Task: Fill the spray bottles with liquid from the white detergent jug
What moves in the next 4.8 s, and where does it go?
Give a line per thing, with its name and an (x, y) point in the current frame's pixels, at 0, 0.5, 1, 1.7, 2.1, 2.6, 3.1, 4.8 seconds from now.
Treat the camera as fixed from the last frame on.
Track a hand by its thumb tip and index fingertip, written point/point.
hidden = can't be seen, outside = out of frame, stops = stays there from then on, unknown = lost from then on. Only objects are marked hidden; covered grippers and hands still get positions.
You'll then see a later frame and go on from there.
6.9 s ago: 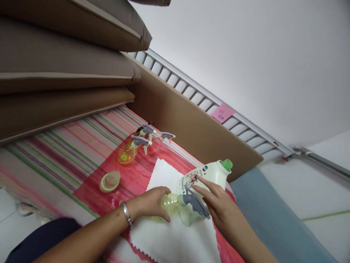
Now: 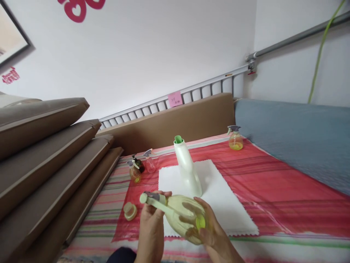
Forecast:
translucent yellow-green spray bottle: (186, 218) (184, 220) (182, 222) (186, 230) (187, 214) (180, 217) (180, 208) (182, 211)
grey trigger spray head with tube: (154, 199) (152, 189) (154, 186) (126, 191) (142, 201) (161, 208) (166, 198) (174, 204)
left hand: (163, 203)/(161, 194) (159, 196)/(159, 188) (160, 199)/(162, 188) (134, 193)/(132, 192) (149, 196)/(151, 196) (170, 206)/(169, 201) (178, 202)/(174, 195) (182, 209)/(178, 200)
right hand: (204, 227)/(196, 200) (192, 230)/(194, 204) (198, 229)/(189, 207) (197, 239)/(193, 210) (195, 223)/(193, 201) (183, 233)/(179, 197) (182, 221)/(180, 194) unknown

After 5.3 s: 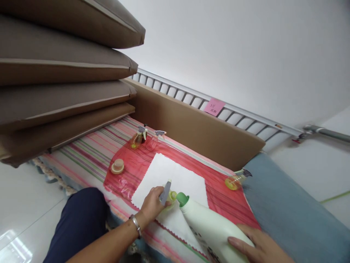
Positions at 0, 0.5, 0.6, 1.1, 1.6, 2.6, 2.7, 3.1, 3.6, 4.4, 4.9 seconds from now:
white detergent jug: (217, 231) (220, 231) (220, 230) (221, 229) hidden (222, 226) stops
right hand: (227, 235)/(227, 242) (228, 234)/(234, 243) (229, 233)/(234, 243) (230, 229)/(236, 239) unknown

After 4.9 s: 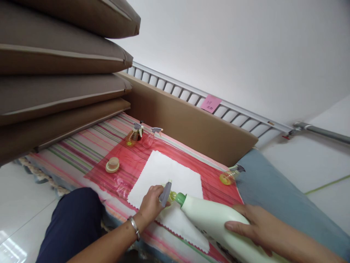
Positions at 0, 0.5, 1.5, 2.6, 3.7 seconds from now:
translucent yellow-green spray bottle: (171, 200) (171, 200) (164, 198) (163, 196) (161, 193)
grey trigger spray head with tube: (166, 193) (165, 194) (159, 186) (156, 185) (179, 152)
white detergent jug: (219, 223) (218, 223) (217, 222) (210, 178) (210, 177)
left hand: (169, 205)/(167, 196) (169, 204)/(168, 196) (165, 195)/(164, 185) (165, 195)/(162, 185) (193, 163)/(190, 154)

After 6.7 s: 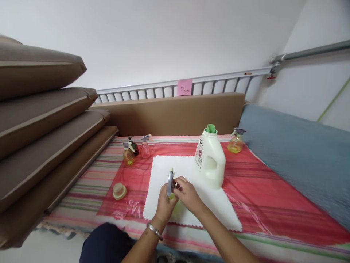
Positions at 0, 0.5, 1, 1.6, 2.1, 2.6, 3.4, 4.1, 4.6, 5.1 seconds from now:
translucent yellow-green spray bottle: (176, 207) (177, 206) (177, 204) (178, 204) (177, 205) (177, 207) (174, 202) (173, 199) stops
grey trigger spray head with tube: (170, 183) (174, 181) (177, 177) (178, 179) (176, 180) (176, 181) (175, 175) stops
left hand: (178, 192)/(176, 185) (179, 193)/(177, 186) (180, 193)/(176, 185) (179, 193)/(176, 184) (178, 193)/(176, 183) (178, 195)/(177, 186) (175, 178)/(172, 180) stops

